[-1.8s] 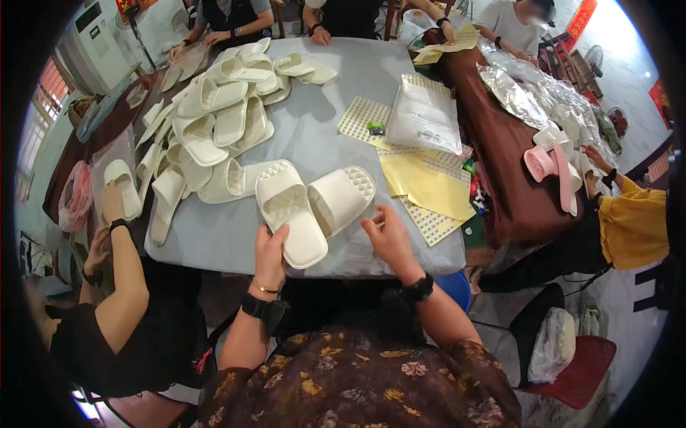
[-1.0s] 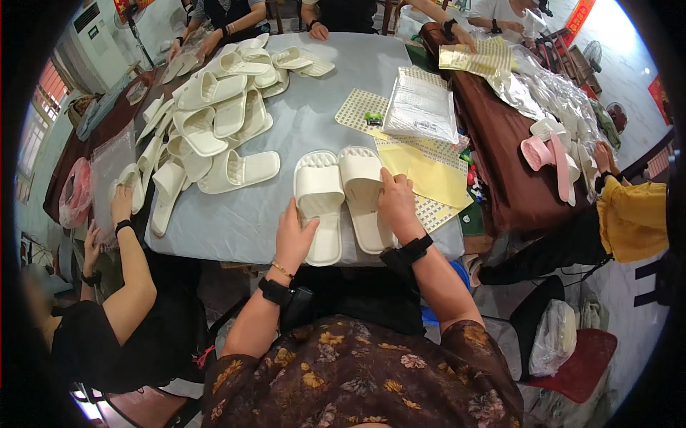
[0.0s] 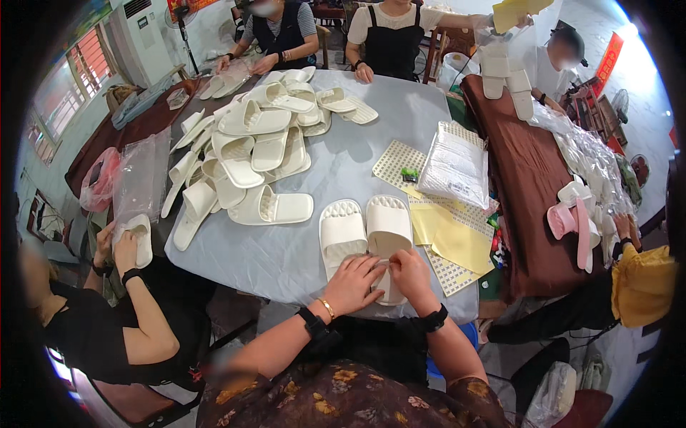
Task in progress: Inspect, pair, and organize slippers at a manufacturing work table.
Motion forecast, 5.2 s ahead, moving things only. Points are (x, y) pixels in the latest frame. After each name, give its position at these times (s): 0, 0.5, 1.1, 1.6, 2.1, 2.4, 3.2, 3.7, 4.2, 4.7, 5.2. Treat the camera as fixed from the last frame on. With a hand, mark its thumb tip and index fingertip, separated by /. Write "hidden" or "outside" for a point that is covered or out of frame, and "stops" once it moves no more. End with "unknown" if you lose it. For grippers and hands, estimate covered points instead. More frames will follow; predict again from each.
white slipper: (343, 241) (342, 238) (342, 238) (343, 238) (343, 239) (342, 236) (244, 132) (214, 196) stops
white slipper: (389, 241) (389, 238) (388, 242) (389, 241) (390, 247) (390, 247) (296, 155) (274, 199) stops
white slipper: hidden hidden hidden hidden hidden (560, 189) (560, 189) (560, 189) (560, 189) (452, 209) (365, 265)
white slipper: hidden hidden hidden hidden hidden (561, 227) (561, 227) (561, 227) (547, 226) (543, 187) (399, 234)
left hand: (381, 291)/(383, 266) (381, 292)/(381, 268) (381, 292)/(383, 266) (380, 292)/(382, 266) (374, 279)/(371, 260) (384, 271)/(374, 250) (288, 145)/(272, 133) (322, 258)/(319, 235) (336, 271)/(328, 251) (340, 274)/(329, 244) (342, 264)/(329, 249)
right hand: (393, 263)/(394, 261) (394, 266)/(395, 262) (394, 265)/(395, 261) (396, 259)/(402, 251) (410, 266)/(413, 261) (411, 266)/(413, 261) (410, 265)/(411, 261) (469, 250)/(472, 243) (543, 228)/(559, 218) (565, 227)/(569, 193) (428, 278)/(430, 225)

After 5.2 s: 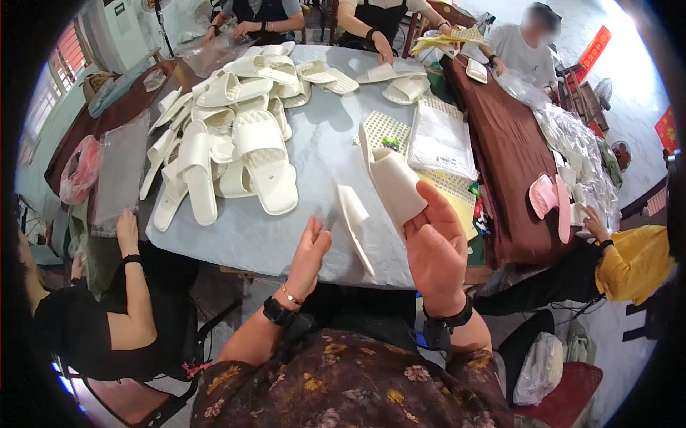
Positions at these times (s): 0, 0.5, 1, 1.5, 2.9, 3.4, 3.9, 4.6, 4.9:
white slipper: (354, 225) (340, 222) (336, 228) (329, 230) (324, 229) (327, 220) (325, 211) stops
white slipper: (392, 184) (381, 208) (394, 211) (370, 238) (378, 230) (370, 215) stops
left hand: (327, 232)/(312, 219) (330, 237)/(318, 214) (325, 243)/(314, 218) (325, 241)/(311, 216) (316, 249)/(304, 223) (323, 240)/(310, 213) (364, 254)/(365, 226) stops
right hand: (419, 235)/(417, 183) (401, 229)/(404, 196) (384, 244)/(408, 210) (383, 243)/(391, 220) (395, 226)/(399, 214) (389, 207)/(389, 197) (372, 231)/(374, 228) stops

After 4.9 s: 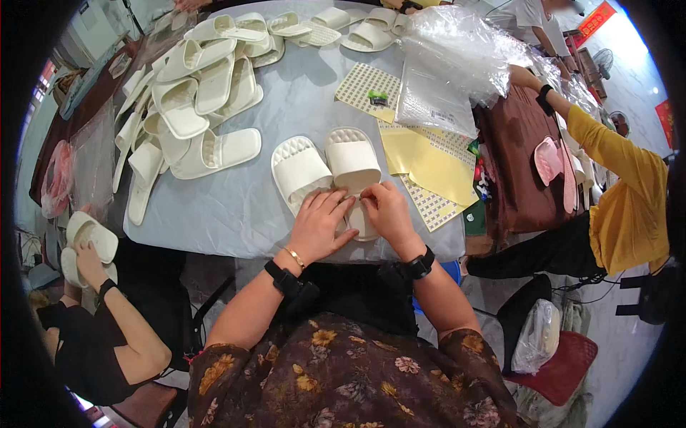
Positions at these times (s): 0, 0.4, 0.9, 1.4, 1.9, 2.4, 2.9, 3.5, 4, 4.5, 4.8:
white slipper: (303, 178) (303, 178) (303, 178) (303, 176) (303, 183) (301, 170) (208, 127) (189, 79) (202, 122) (181, 97) (171, 84)
white slipper: (355, 177) (355, 176) (355, 177) (355, 177) (357, 182) (349, 178) (250, 122) (251, 45) (286, 82) (262, 126) (219, 72)
right hand: (365, 199)/(366, 196) (366, 197)/(368, 194) (369, 196)/(372, 195) (368, 191)/(372, 186) (378, 201)/(384, 198) (384, 204)/(385, 202) stops

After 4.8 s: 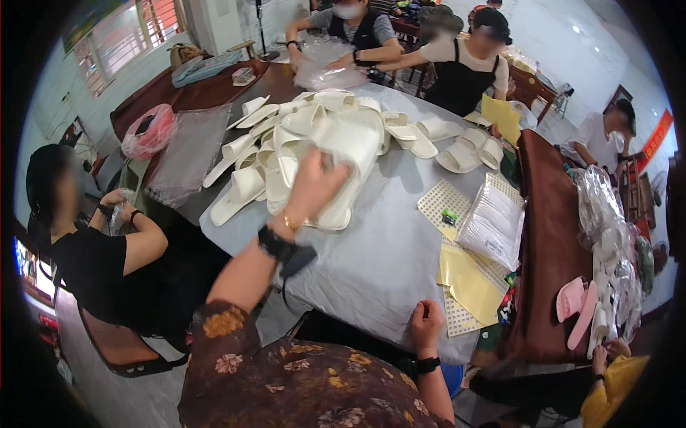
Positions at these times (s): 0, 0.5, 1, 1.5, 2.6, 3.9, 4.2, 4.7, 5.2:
white slipper: (345, 160) (327, 150) stops
pink slipper: (583, 315) (583, 315) (583, 315) (583, 315) (610, 274) (424, 262) (404, 245) (381, 243) (383, 245)
pink slipper: (569, 300) (569, 300) (569, 300) (569, 300) (562, 285) hidden (410, 281) stops
left hand: (343, 168)/(332, 152) (346, 226)/(341, 204) (330, 252)/(327, 232) (336, 272)/(338, 254) (383, 295)/(384, 268) (380, 275)/(383, 276) (352, 262)/(349, 253) (364, 263)/(364, 252) (370, 283)/(372, 254)
right hand: (420, 304)/(421, 304) (419, 305)/(420, 305) (428, 301)/(428, 300) (559, 312)/(568, 311) (592, 314)/(594, 307) (431, 290)/(414, 288) (404, 298)/(415, 290) (392, 306)/(423, 287) (394, 307)/(422, 288)

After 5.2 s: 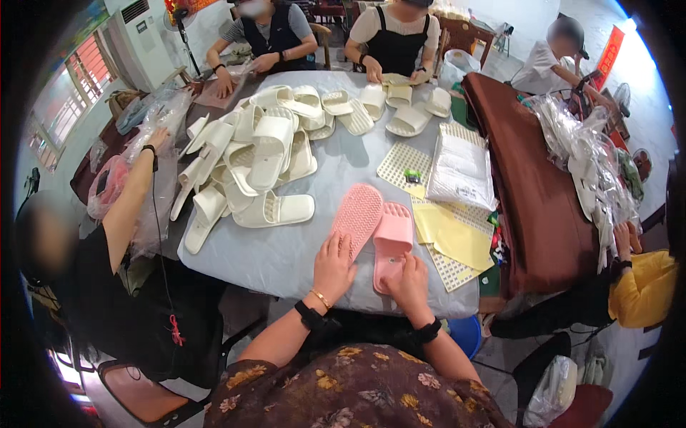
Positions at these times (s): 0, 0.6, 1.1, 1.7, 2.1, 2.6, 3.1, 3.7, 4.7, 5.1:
pink slipper: (355, 223) (347, 248) stops
left hand: (354, 262)/(347, 234) (341, 277)/(331, 250) (355, 290)/(357, 270) (372, 269)/(374, 254) (371, 269)/(374, 255) (368, 268)/(371, 254) (367, 269)/(371, 254) (368, 269)/(372, 255) (371, 272)/(375, 259) (373, 271)/(376, 259)
right hand: (385, 279)/(407, 253) (377, 286)/(396, 256) (386, 290)/(396, 258) (388, 279)/(397, 260) (388, 260)/(393, 260) (425, 268)/(426, 269) (486, 279)/(487, 282) (484, 277)/(487, 273) (430, 226)/(429, 219) (425, 211)/(426, 210)

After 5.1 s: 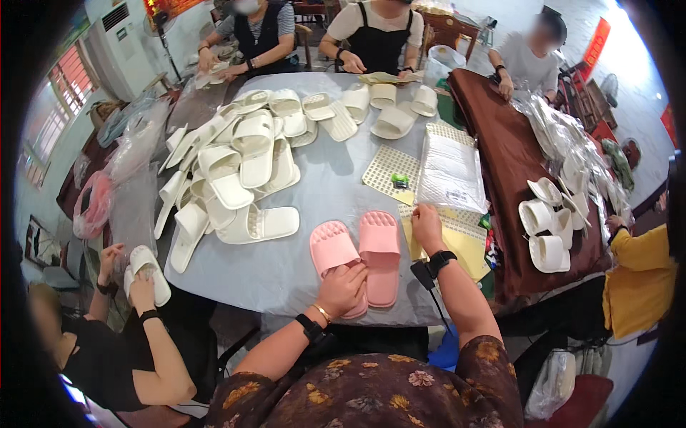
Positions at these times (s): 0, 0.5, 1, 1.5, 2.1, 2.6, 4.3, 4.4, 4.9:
right hand: (414, 215)/(415, 214) (416, 215)/(417, 213) (414, 216)/(413, 214) (414, 216)/(414, 213) (415, 217)/(415, 213) (415, 217)/(416, 212) (385, 267)/(391, 263) (389, 264)/(395, 259) (398, 269)/(404, 267)

